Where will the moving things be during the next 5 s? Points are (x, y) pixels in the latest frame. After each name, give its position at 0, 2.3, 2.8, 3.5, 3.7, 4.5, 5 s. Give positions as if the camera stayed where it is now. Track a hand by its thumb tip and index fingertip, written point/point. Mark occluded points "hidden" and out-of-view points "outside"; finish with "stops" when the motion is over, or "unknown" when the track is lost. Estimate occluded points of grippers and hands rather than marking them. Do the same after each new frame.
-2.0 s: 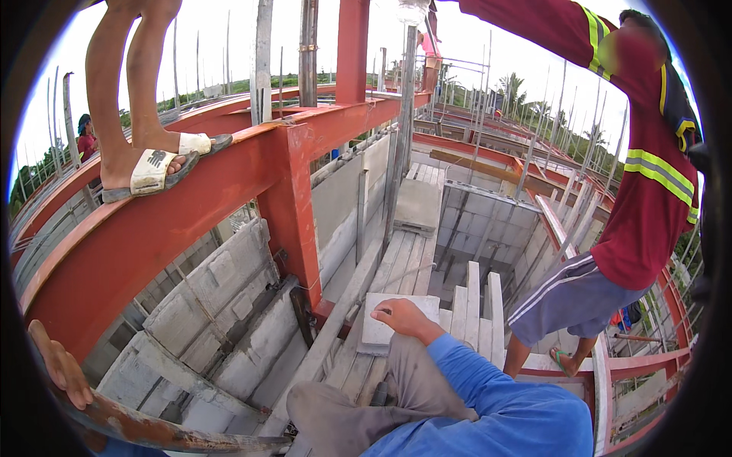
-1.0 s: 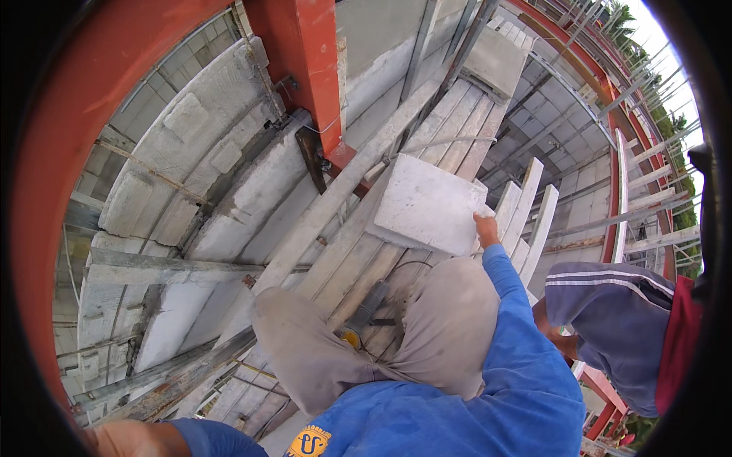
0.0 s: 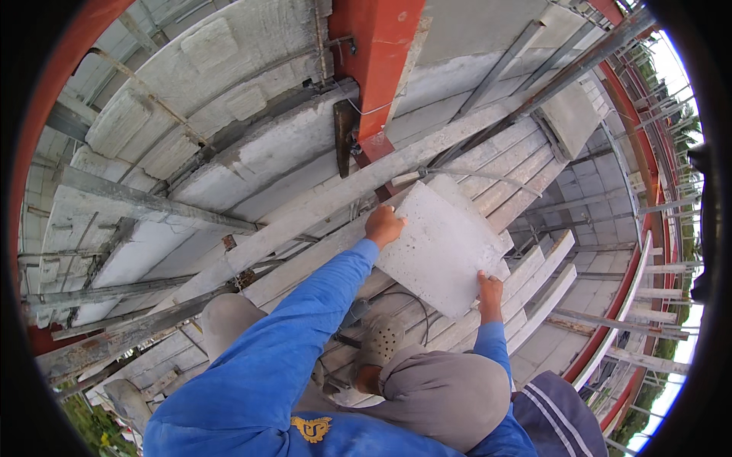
plain white square block: (440, 248) (201, 341) (203, 336) (189, 349) (188, 351) (199, 345) (199, 348)
left hand: (406, 220)/(391, 210) (163, 355)/(167, 358) (172, 348)/(176, 351) (274, 362)/(262, 353) (273, 357)/(255, 346) (276, 357)/(257, 344) (304, 405)/(316, 391)
right hand: (480, 272)/(480, 278) (227, 324)/(233, 320) (218, 327)/(225, 321) (195, 334)/(204, 324) (194, 336)/(202, 325) (219, 330)/(226, 323) (275, 359)/(258, 356)

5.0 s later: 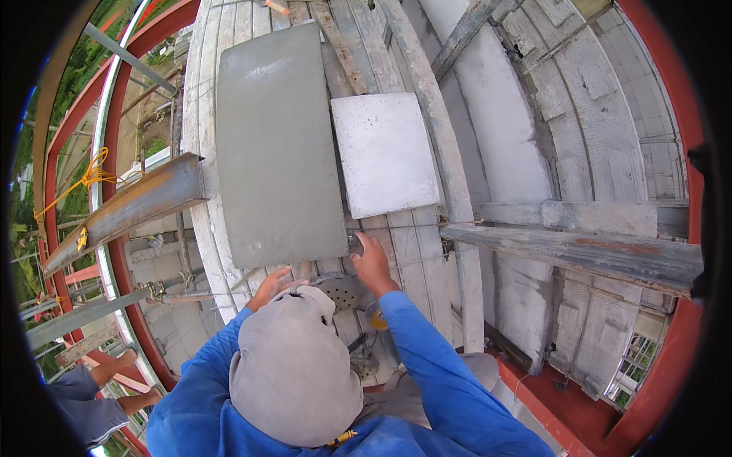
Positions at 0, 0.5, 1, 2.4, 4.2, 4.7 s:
long gray cement panel: (278, 149) (274, 157) (251, 156) (269, 142) hidden hidden
orange pencil: hidden hidden hidden (332, 271) (382, 267) (382, 267)
tape measure with yellow blade: (355, 243) (355, 243) hidden (358, 254) (358, 264) (358, 264)
left hand: (287, 267)/(297, 276) (270, 246)/(281, 248) (223, 235)/(239, 240) (257, 226)/(277, 232) unknown
right hand: (354, 256)/(359, 234) (357, 243)/(354, 232) (332, 267)/(331, 244) (357, 270)/(353, 264) (378, 409)/(361, 404) (387, 417)/(373, 404)

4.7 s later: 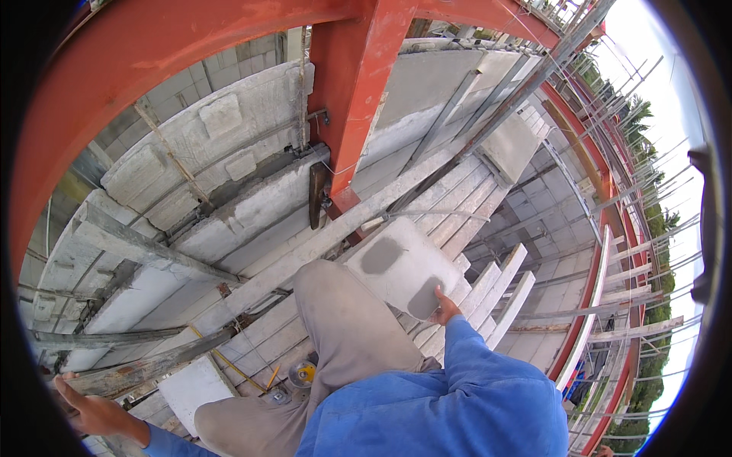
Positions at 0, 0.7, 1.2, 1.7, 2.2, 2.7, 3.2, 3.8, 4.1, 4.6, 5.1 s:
white block with two dark patches: (404, 267) (397, 270) (399, 264) (401, 251) (401, 244) (270, 313) (212, 408) (201, 403) (203, 396) (205, 392) (200, 386)
right hand: (436, 285)/(431, 296) (411, 302)/(403, 304) (431, 286)/(425, 285) (436, 251)/(439, 250) (413, 233)/(427, 217) (305, 310)/(290, 269) (203, 433)/(181, 401) (209, 391)/(210, 381) (218, 385)/(228, 382) (218, 378)/(235, 378) (265, 368)/(269, 363)

